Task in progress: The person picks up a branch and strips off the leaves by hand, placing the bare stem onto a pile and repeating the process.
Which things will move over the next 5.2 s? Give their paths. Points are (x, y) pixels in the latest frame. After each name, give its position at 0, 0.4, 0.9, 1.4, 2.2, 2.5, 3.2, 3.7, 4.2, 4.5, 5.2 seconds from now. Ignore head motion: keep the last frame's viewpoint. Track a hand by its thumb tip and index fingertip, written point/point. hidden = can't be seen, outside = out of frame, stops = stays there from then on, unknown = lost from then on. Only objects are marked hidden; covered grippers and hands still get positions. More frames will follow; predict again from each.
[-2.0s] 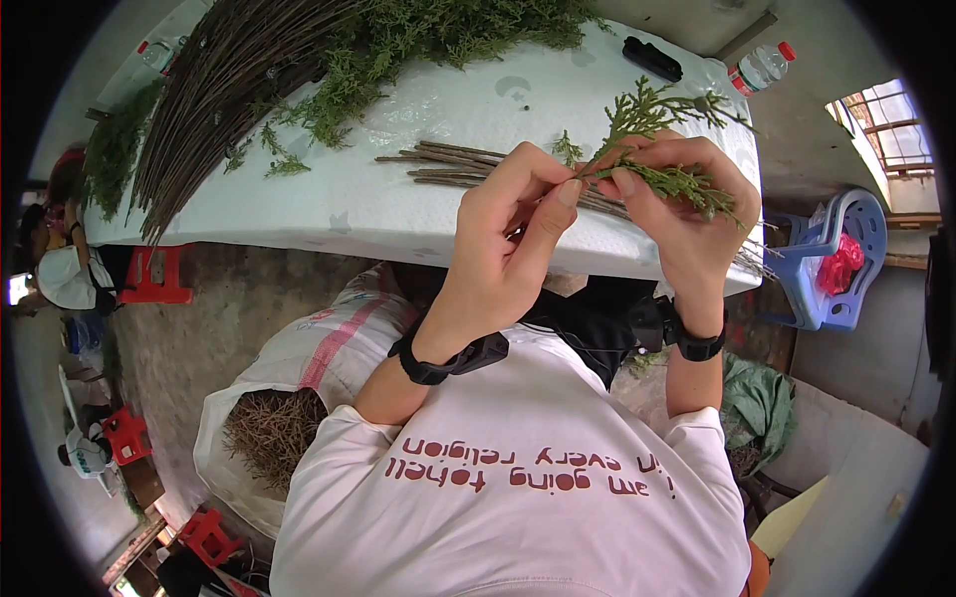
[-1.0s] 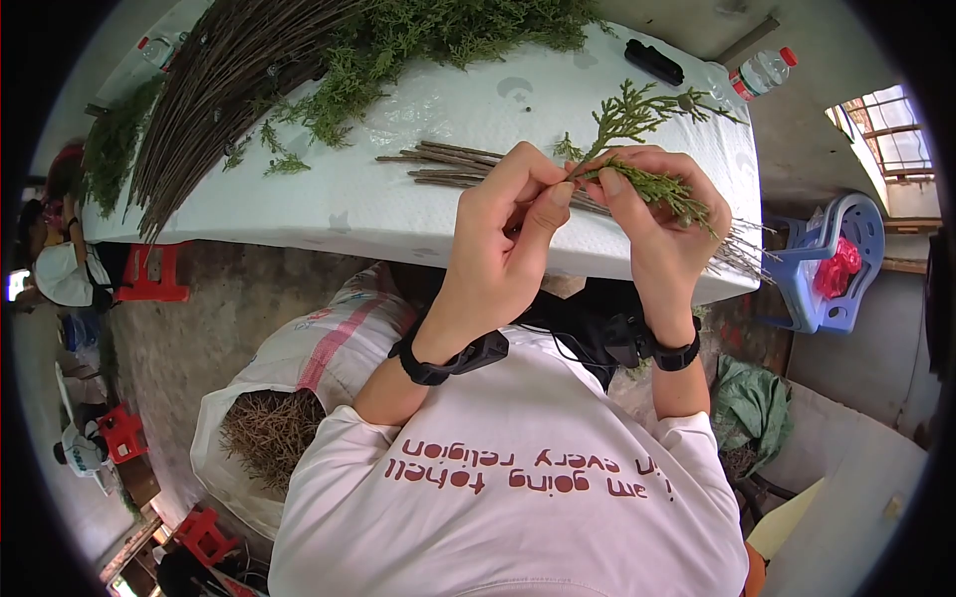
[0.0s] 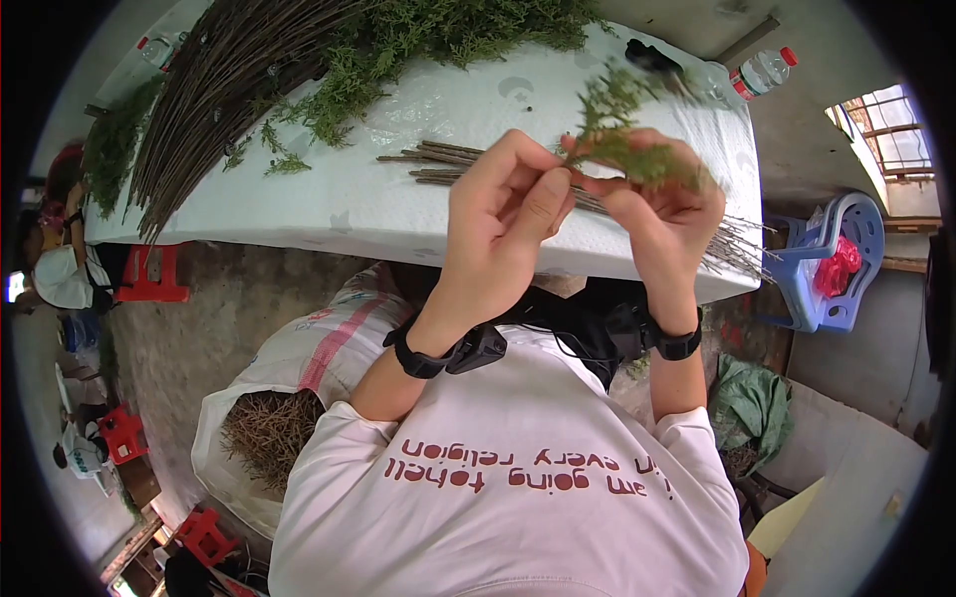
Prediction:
brown branch with green foliage: (575, 155) (347, 89) (365, 63) (484, 14) (448, 38) (519, 51) (597, 70) (664, 100) (659, 96) (666, 97) (447, 59)
green cypress sprig: (569, 146) (567, 145) (585, 137) (566, 206) (568, 228) (598, 205) (668, 180) (746, 209) (754, 208) (722, 197) (543, 2)
left hand: (561, 173)/(559, 183) (342, 118)/(392, 100) outside outside (563, 40)/outside (536, 160)/(553, 126) (600, 183)/(603, 166) (644, 216)/(651, 204) (651, 218)/(659, 208) (653, 210)/(657, 204) (516, 121)/(527, 100)
right hand: (620, 162)/(620, 141) (584, 149)/(594, 140) (585, 151)/(576, 131) (512, 238)/(512, 186) (499, 217)/(513, 198) (528, 195)/(541, 168) (674, 175)/(660, 149) (692, 208)/(697, 180) (725, 209)/(726, 183) (728, 206)/(723, 191) (634, 42)/(617, 18)

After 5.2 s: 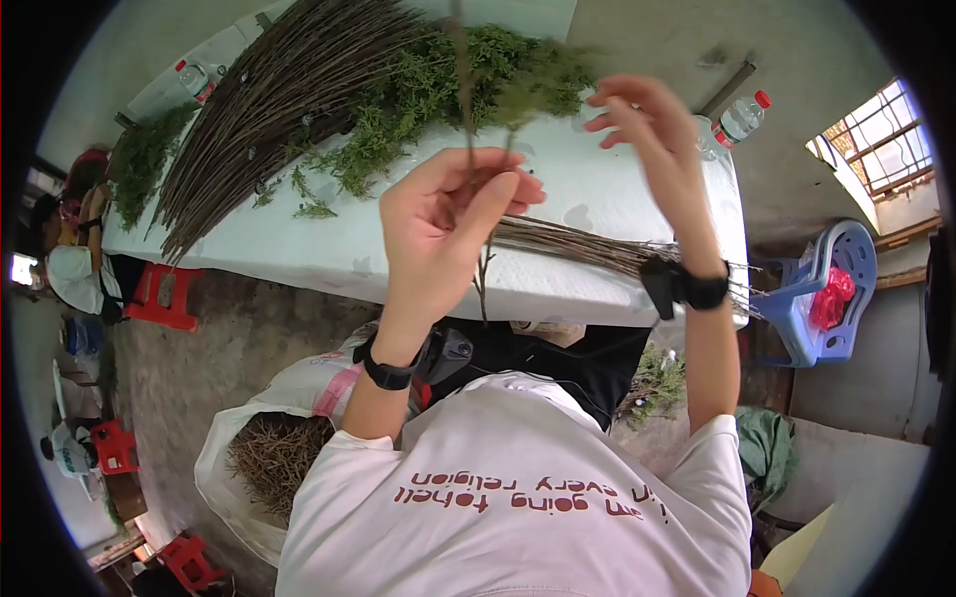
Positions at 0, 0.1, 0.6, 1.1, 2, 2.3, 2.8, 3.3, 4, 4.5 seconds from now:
brown branch with green foliage: (469, 134) (437, 127) (364, 111) (418, 108) (483, 125) (455, 125) (519, 120) (548, 143) (520, 138) (523, 140)
green cypress sprig: (538, 90) (482, 91) (421, 84) (424, 89) (494, 134) (480, 107) (573, 122) (607, 132) (618, 149) (626, 153)
green cypress sprig: hidden hidden (510, 109) (551, 127) (567, 213) (607, 191) (633, 205) (617, 192) (623, 191) (630, 195)
left hand: (518, 182)/(526, 167) (485, 172)/(491, 157) (433, 182)/(442, 168) (477, 169)/(471, 154) (536, 208)/(530, 195) (507, 186)/(504, 163) (540, 209)/(533, 194) (551, 217)/(549, 202) (555, 221)/(552, 216) (555, 218)/(554, 219)
right hand: (610, 113)/(598, 93) (560, 123)/(555, 115) (510, 116)/(515, 106) (559, 167)/(563, 170) (566, 226)/(565, 179) (589, 200)/(594, 177) (610, 212)/(620, 190) (597, 208)/(601, 172) (599, 207)/(608, 155) (600, 210)/(621, 138)

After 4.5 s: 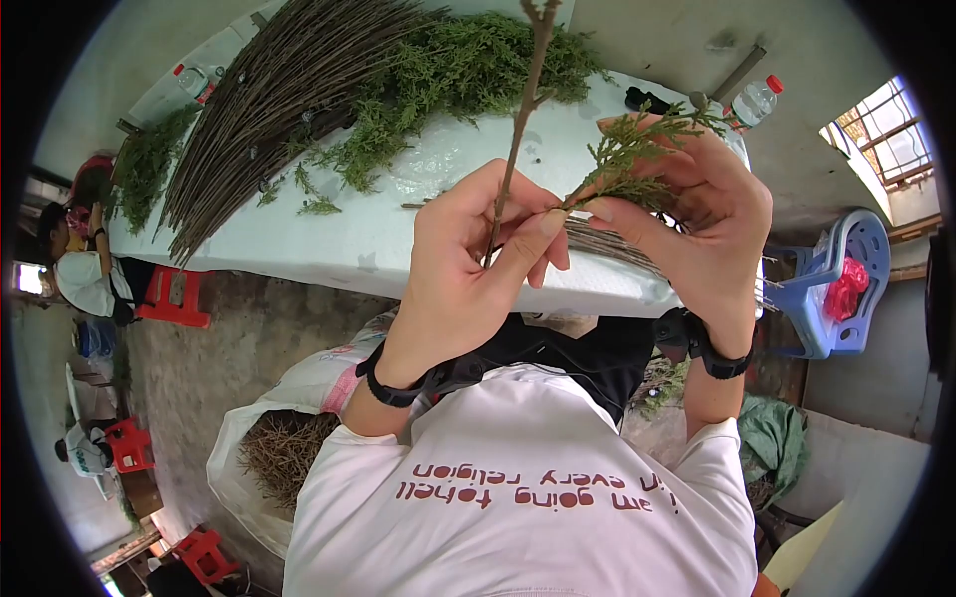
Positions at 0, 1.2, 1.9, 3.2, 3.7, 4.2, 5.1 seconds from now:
brown branch with green foliage: (518, 131) (546, 127) (398, 107) (539, 111) (545, 137) (539, 141) (537, 140)
green cypress sprig: hidden hidden hidden (628, 172) (626, 168) (607, 160) (597, 144)
left hand: (555, 214)/(554, 215) (546, 209)/(542, 219) (419, 154)/(451, 142) (515, 175)/(506, 159) (520, 189)/(524, 168) (513, 191)/(523, 172) (521, 191)/(527, 182)
right hand: (603, 205)/(624, 126) (584, 207)/(597, 146) (567, 101)/(557, 92) (582, 178)/(584, 154) (580, 183)/(583, 164) (557, 173)/(563, 145) (555, 170)/(584, 88)

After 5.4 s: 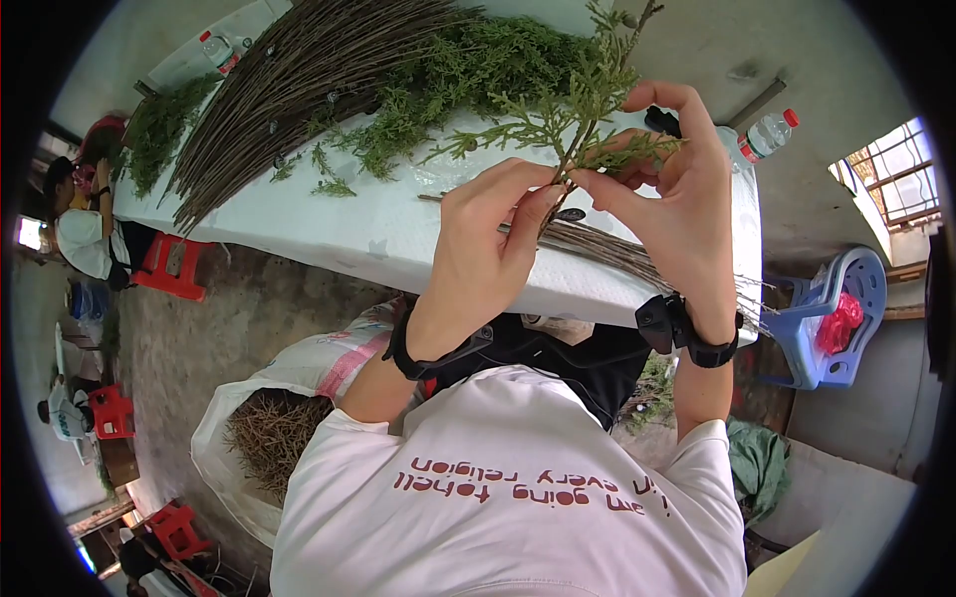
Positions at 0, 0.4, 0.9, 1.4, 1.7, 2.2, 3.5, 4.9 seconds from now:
brown branch with green foliage: (577, 143) (577, 144) (581, 144) (581, 144) (579, 145) (574, 149) (434, 71) (454, 106)
green cypress sprig: (632, 154) (628, 154) (623, 156) (617, 154) (614, 154) (604, 161) hidden hidden
left hand: (548, 190)/(553, 183) (547, 189)/(554, 180) (548, 193)/(552, 185) (540, 189)/(550, 181) (540, 191)/(547, 182) (532, 195)/(542, 183) (483, 176)/(448, 156) (499, 187)/(465, 157)
right hand: (588, 173)/(626, 106) (584, 176)/(616, 115) (585, 181)/(614, 125) (584, 183)/(609, 129) (582, 182)/(608, 132) (576, 189)/(597, 147) (585, 80)/(586, 86) (584, 215)/(582, 195)

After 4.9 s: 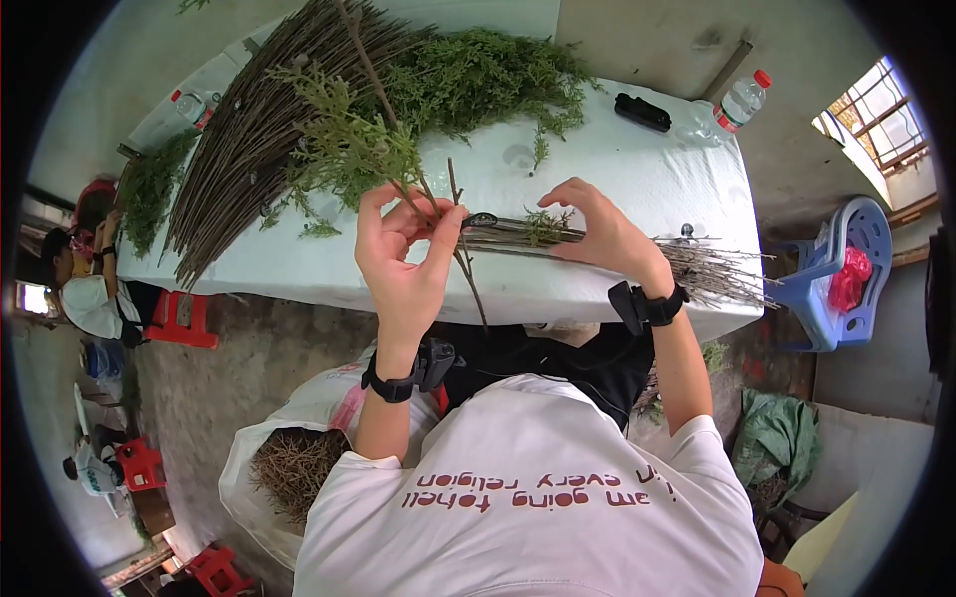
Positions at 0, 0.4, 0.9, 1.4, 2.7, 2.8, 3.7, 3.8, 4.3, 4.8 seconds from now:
brown branch with green foliage: (400, 142) (403, 138) (405, 139) (457, 147) (546, 173) (543, 170) (529, 172) (527, 172) (526, 170) (535, 166)
green cypress sprig: (548, 227) (581, 163) (587, 187) (570, 202) (614, 212) (612, 214) (607, 207) (606, 206) (611, 205) (596, 199)
left hand: (458, 213)/(420, 190) (453, 211)/(417, 184) (452, 210)/(422, 183) (483, 206)/(460, 184) (544, 238)/(543, 227) (543, 238)/(543, 227) (540, 242)/(541, 227) (541, 242)/(542, 227) (543, 239)/(540, 235) (538, 233)/(535, 231)
right hand: (559, 221)/(554, 201) (586, 179)/(583, 186) (595, 182)/(596, 195) (565, 198)/(545, 184) (583, 218)/(584, 198) (583, 223)/(584, 200) (578, 216)/(577, 192) (578, 217)/(577, 190) (584, 212)/(569, 167) (568, 214)/(549, 174)

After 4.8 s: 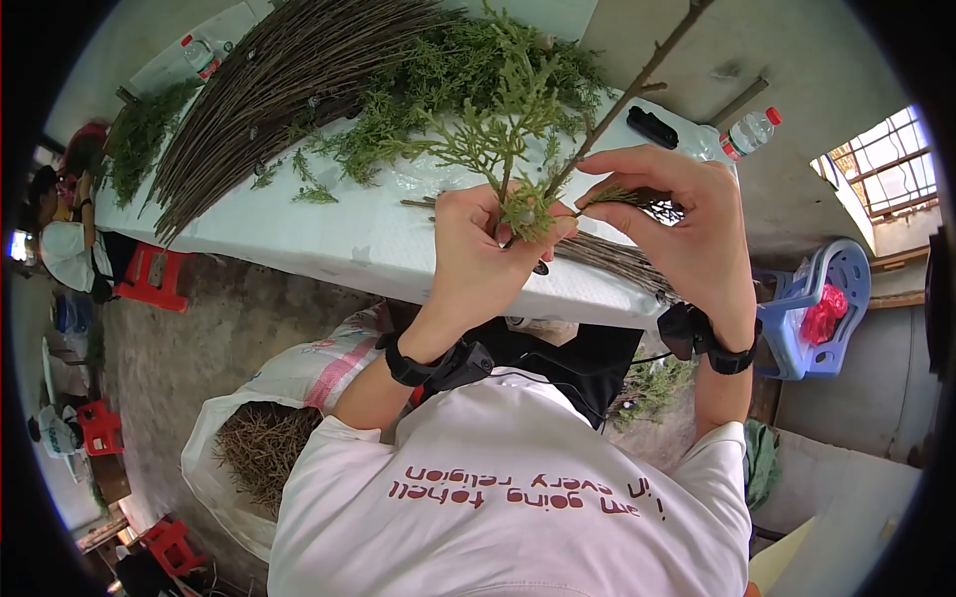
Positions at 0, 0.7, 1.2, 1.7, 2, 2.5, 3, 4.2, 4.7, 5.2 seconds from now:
brown branch with green foliage: (574, 158) (585, 157) (405, 138) (469, 126) (500, 134) (538, 147) (539, 149) (544, 152) (553, 151) (557, 148)
green cypress sprig: (635, 199) (614, 194) (480, 85) (513, 90) (547, 101) (590, 123) (593, 128) (602, 134) hidden hidden
green cypress sprig: (563, 172) (563, 172) (563, 172) (593, 145) (613, 172) (609, 190) (614, 190) (618, 193) (626, 185) (622, 178)
left hand: (567, 223)/(563, 220) (561, 215)/(555, 214) (480, 157)/(484, 156) (498, 177)/(504, 160) (523, 190)/(530, 174) (546, 209)/(554, 203) (547, 203)/(556, 199) (552, 208)/(557, 205) (557, 215)/(560, 212) (557, 216)/(560, 213)
right hand: (605, 208)/(595, 167) (590, 202)/(579, 168) (571, 180)/(565, 162) (576, 151)/(578, 139) (591, 178)/(591, 169) (587, 201)/(582, 186) (587, 204)/(581, 187) (593, 206)/(596, 182) (602, 204)/(604, 129) (600, 204)/(599, 121)

